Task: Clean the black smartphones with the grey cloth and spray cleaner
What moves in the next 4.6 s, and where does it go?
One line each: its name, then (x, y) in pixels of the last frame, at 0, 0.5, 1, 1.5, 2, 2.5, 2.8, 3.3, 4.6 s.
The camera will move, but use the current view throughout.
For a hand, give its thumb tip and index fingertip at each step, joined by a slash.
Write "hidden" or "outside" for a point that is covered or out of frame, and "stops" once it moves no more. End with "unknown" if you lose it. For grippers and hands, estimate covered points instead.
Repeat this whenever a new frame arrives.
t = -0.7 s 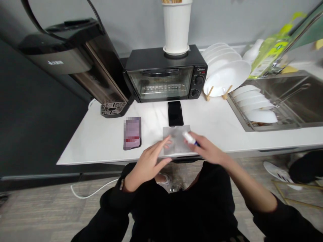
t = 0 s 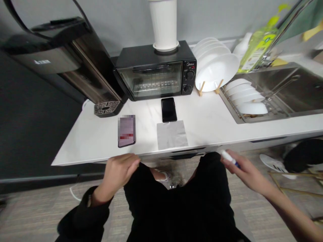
small white and blue spray bottle: (230, 159) (198, 134) hidden hidden hidden hidden hidden (183, 127) (187, 146)
left hand: (143, 161)/(140, 169) (152, 132)/(151, 144) (156, 134)/(151, 146) (156, 134)/(151, 146) (155, 134)/(149, 146) (155, 133)/(150, 145) (155, 134)/(150, 146) (155, 134)/(151, 145) (185, 150)/(177, 151)
right hand: (218, 163)/(220, 168) (193, 138)/(190, 125) (178, 127)/(167, 121) (180, 130)/(171, 127) (181, 129)/(172, 125) (182, 129)/(174, 126) (182, 129)/(174, 126) (182, 129)/(176, 124) (181, 149)/(179, 143)

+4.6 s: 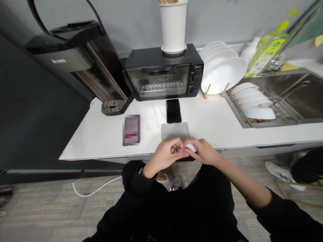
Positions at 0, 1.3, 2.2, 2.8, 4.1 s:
small white and blue spray bottle: (191, 148) (203, 98) stops
black smartphone: (174, 111) (171, 108) (184, 149) (193, 147) (184, 140)
left hand: (189, 151)/(181, 152) (174, 117)/(164, 108) (173, 159)/(175, 141) (182, 158)/(183, 136) (184, 152)/(175, 132)
right hand: (185, 150)/(183, 144) (188, 130)/(191, 135) (189, 131)/(185, 139) (206, 129)/(194, 134) (198, 134)/(191, 124)

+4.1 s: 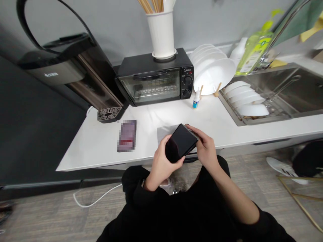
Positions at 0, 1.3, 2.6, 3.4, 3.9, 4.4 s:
grey cleaning cloth: (166, 132) (166, 132) (166, 137) (184, 126) stops
black smartphone: (180, 143) (166, 112) stops
black-rimmed translucent phone case: (188, 151) (185, 135) (178, 134) stops
left hand: (180, 154)/(170, 135) (180, 147)/(174, 119) (168, 148)/(160, 126) (173, 148)/(164, 124) stops
right hand: (193, 136)/(185, 127) (199, 126)/(197, 122) (162, 156)/(161, 144) (181, 141)/(184, 130) (181, 140)/(185, 128) (184, 139)/(186, 130)

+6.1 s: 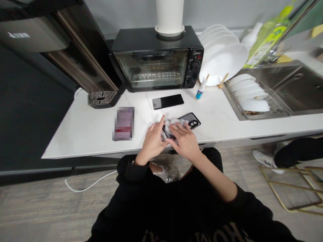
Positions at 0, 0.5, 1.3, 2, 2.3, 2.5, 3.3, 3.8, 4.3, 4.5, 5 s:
grey cleaning cloth: (173, 126) (180, 121) (176, 130) (189, 120) (169, 132) (187, 124) (168, 129) (176, 123) (183, 120) (169, 133) (168, 131)
black-rimmed translucent phone case: (185, 123) (178, 128) (184, 126) (180, 127) (182, 125) (180, 129) (184, 123) (181, 125) (179, 128) (183, 125) (183, 124)
right hand: (167, 141)/(170, 129) (170, 138)/(175, 123) (174, 143)/(172, 135) (187, 132)/(188, 121) (163, 148)/(164, 136) (186, 135)/(186, 125) (163, 144)/(168, 129) (166, 139)/(175, 124) (172, 137)/(180, 122) (165, 154)/(168, 138) (161, 152)/(164, 137)

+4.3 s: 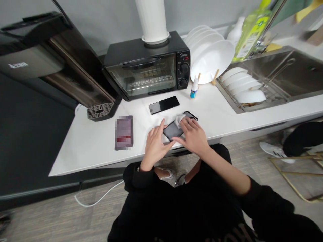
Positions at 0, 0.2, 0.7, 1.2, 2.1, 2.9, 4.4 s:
grey cleaning cloth: (180, 120) (168, 134) (167, 132) (166, 132) (184, 118) (177, 122) (181, 119)
right hand: (171, 138)/(178, 122) (166, 155)/(168, 139) (163, 154)/(164, 138) (160, 154)/(164, 136) (177, 132)/(180, 123) (177, 131)/(178, 121) (176, 129)/(183, 115)

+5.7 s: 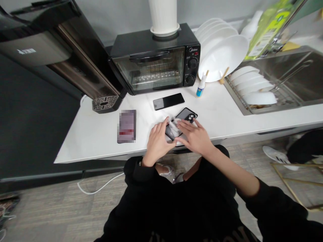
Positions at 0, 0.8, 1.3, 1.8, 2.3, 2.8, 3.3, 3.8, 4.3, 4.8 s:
grey cleaning cloth: (175, 126) (168, 134) (169, 132) (170, 132) (169, 131) (169, 132) (173, 124) (174, 124) (173, 127) (171, 127)
right hand: (175, 138)/(175, 125) (165, 162)/(167, 137) (165, 158)/(168, 135) (164, 160)/(167, 137) (162, 156)/(167, 134) (163, 154)/(168, 132) (164, 148)/(169, 129) (167, 146)/(171, 130) (168, 146)/(170, 130) (165, 148)/(170, 131)

